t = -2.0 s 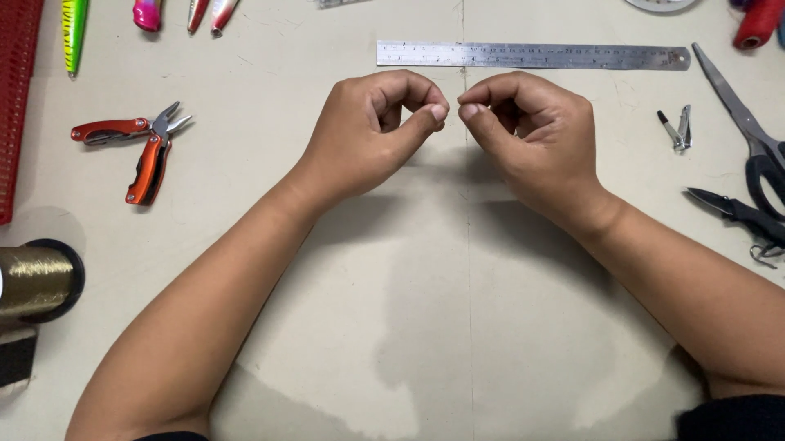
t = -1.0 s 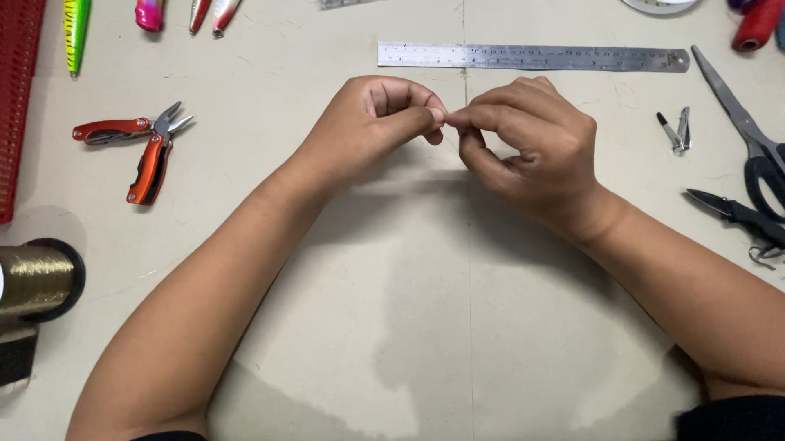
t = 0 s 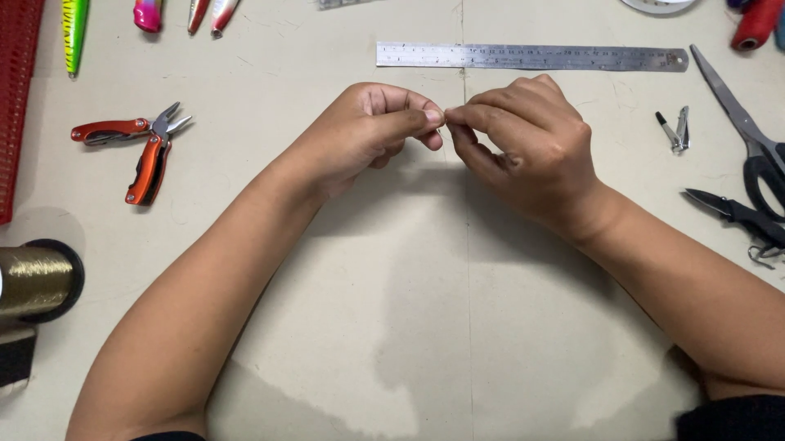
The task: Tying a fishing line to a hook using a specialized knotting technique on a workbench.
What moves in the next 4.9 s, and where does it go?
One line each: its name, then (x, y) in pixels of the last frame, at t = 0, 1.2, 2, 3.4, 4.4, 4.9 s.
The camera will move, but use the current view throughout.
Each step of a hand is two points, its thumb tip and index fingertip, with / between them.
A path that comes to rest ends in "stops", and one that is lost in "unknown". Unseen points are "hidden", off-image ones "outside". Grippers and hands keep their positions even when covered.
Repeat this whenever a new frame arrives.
thin fishing line with hooks: (443, 120) (453, 117) (452, 119) (442, 107) (444, 103) (451, 108)
left hand: (436, 117)/(445, 128) (448, 115)/(444, 119) (446, 126)/(442, 127) (435, 101)/(438, 116) (437, 98)/(440, 115) (444, 105)/(444, 117)
right hand: (452, 107)/(454, 118) (456, 117)/(459, 119) (457, 104)/(453, 113) (451, 119)/(445, 105) (462, 114)/(450, 104) (454, 110)/(455, 101)

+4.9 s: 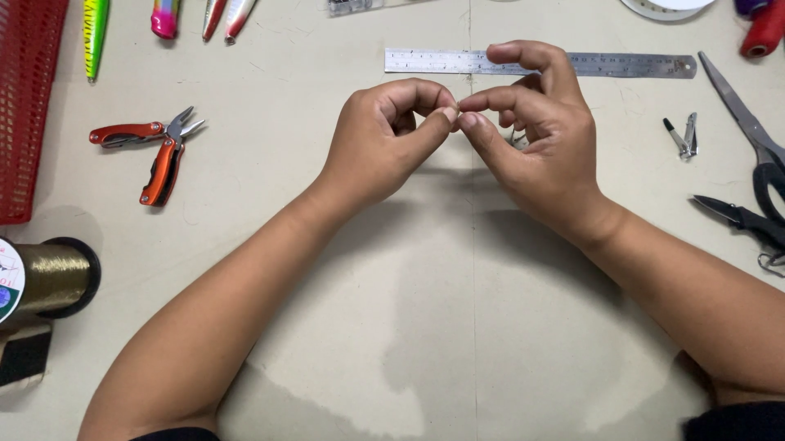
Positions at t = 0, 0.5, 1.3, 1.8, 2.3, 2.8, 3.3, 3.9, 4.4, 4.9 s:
thin fishing line with hooks: (459, 114) (463, 114) (479, 125) (478, 121) (473, 116) (486, 107) (485, 118) (480, 114) (467, 108) (463, 109)
left hand: (452, 111)/(452, 122) (455, 118)/(458, 125) (466, 132)/(469, 142) (460, 130)/(460, 146) (456, 127)/(456, 134) (465, 131)/(463, 106) (456, 117)/(458, 136) (448, 112)/(456, 122) (427, 98)/(435, 108) (436, 100)/(443, 115)
right hand: (462, 115)/(463, 107) (471, 110)/(467, 109) (491, 128)/(484, 135) (494, 108)/(494, 113) (494, 102)/(496, 104) (499, 98)/(501, 96) (501, 104)/(499, 107) (500, 106)/(502, 108) (490, 113)/(532, 79) (472, 116)/(473, 112)

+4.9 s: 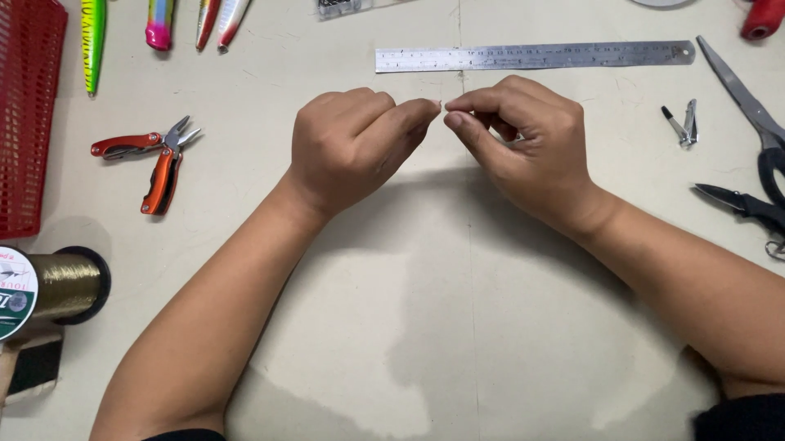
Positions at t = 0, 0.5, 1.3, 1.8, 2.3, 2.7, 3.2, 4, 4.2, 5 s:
thin fishing line with hooks: (443, 107) (448, 111) (452, 116) (451, 115) (457, 116) (452, 118) (455, 115) (460, 116) (461, 115) (448, 115)
left hand: (415, 99)/(423, 113) (415, 99)/(423, 111) (436, 116)/(427, 131) (432, 113)/(427, 122) (440, 121)/(440, 123) (434, 118)/(429, 127) (426, 114)/(430, 129) (448, 125)/(443, 131) (449, 124)/(442, 125) (430, 112)/(431, 124)
right hand: (453, 112)/(453, 109) (463, 114)/(462, 115) (461, 108)/(461, 117) (465, 107)/(468, 117) (465, 111)/(469, 123) (463, 112)/(464, 123) (468, 103)/(473, 120) (476, 104)/(475, 114) (474, 106)/(477, 116) (459, 115)/(460, 120)

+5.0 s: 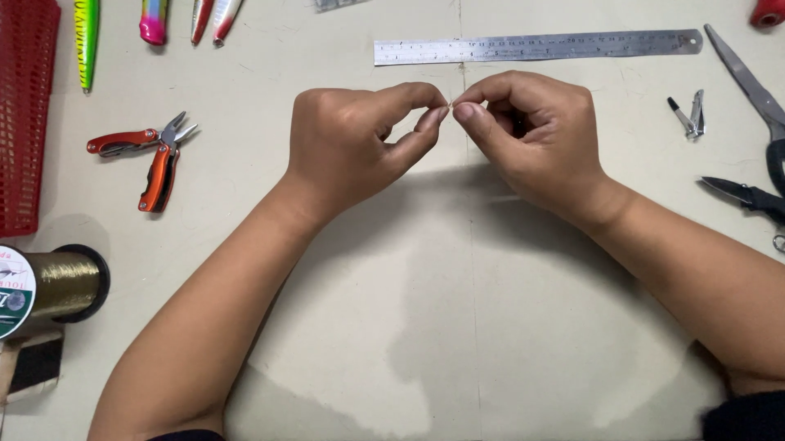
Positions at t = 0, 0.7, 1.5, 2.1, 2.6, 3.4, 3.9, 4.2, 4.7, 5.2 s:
thin fishing line with hooks: (450, 107) (454, 111) (452, 113) (462, 104) (452, 104) (452, 94) (445, 97) (441, 98) (434, 111) (431, 133)
left hand: (431, 104)/(432, 116) (436, 116)/(434, 122) (440, 115)/(438, 121) (447, 118)/(446, 108) (424, 94)/(431, 120) (412, 88)/(417, 101) (410, 84)/(338, 124) (402, 78)/(329, 123) (390, 73)/(325, 122) (356, 54)/(368, 105)
right hand: (461, 107)/(462, 111) (468, 103)/(474, 115) (463, 105)/(467, 115) (473, 99)/(474, 112) (465, 111)/(465, 108) (480, 95)/(481, 101) (479, 94)/(479, 102) (478, 94)/(480, 108) (484, 101)/(495, 124) (449, 125)/(481, 147)

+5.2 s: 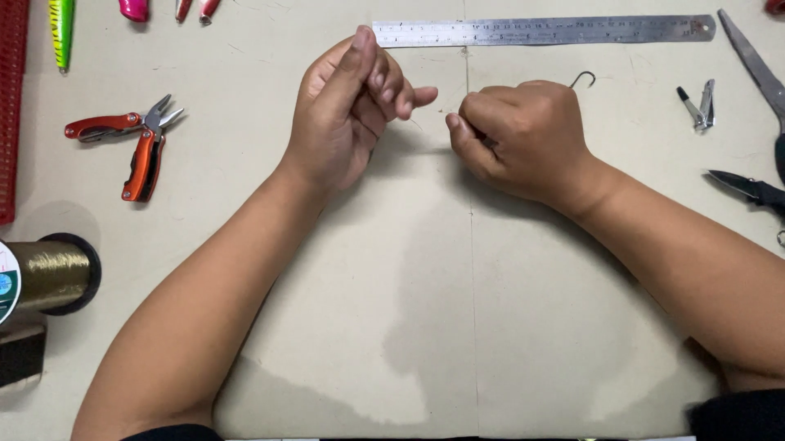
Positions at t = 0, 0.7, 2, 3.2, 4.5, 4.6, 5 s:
thin fishing line with hooks: (439, 123) (425, 127) (443, 117) (522, 49) (450, 53) (452, 52) (453, 46)
left hand: (362, 34)/(374, 91) (401, 55)/(369, 101) (302, 81)/(313, 50) (442, 29)/(440, 40) (437, 70)/(435, 79) stops
right hand: (456, 114)/(490, 138) (462, 117)/(493, 146) (455, 115)/(454, 114) outside (443, 11)/(446, 35) outside/(458, 25) outside/(463, 23)

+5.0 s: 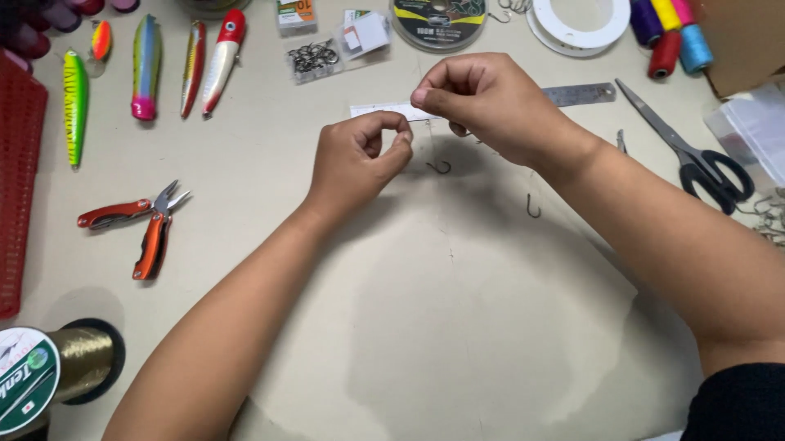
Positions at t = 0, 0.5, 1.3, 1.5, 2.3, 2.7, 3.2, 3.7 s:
thin fishing line with hooks: (417, 126) (448, 138) (458, 145) (456, 146) (450, 150) (448, 150) (444, 153) (444, 161)
small metal nail clipper: (622, 142) (622, 142) (622, 142) (622, 142) (622, 142) (613, 137) (565, 202) (510, 265)
left hand: (404, 143)/(406, 148) (399, 119)/(398, 126) (406, 122)/(405, 130) (404, 123)/(405, 130) (400, 124)/(399, 135) (398, 119)/(399, 130) (393, 123)/(395, 132) (393, 131)/(395, 139)
right hand: (413, 94)/(423, 110) (497, 205)/(489, 143) (575, 182)/(567, 134) (652, 120)/(655, 89) (617, 159)/(616, 131) (616, 148)/(616, 126) (567, 221)/(585, 193) (522, 281)/(510, 253)

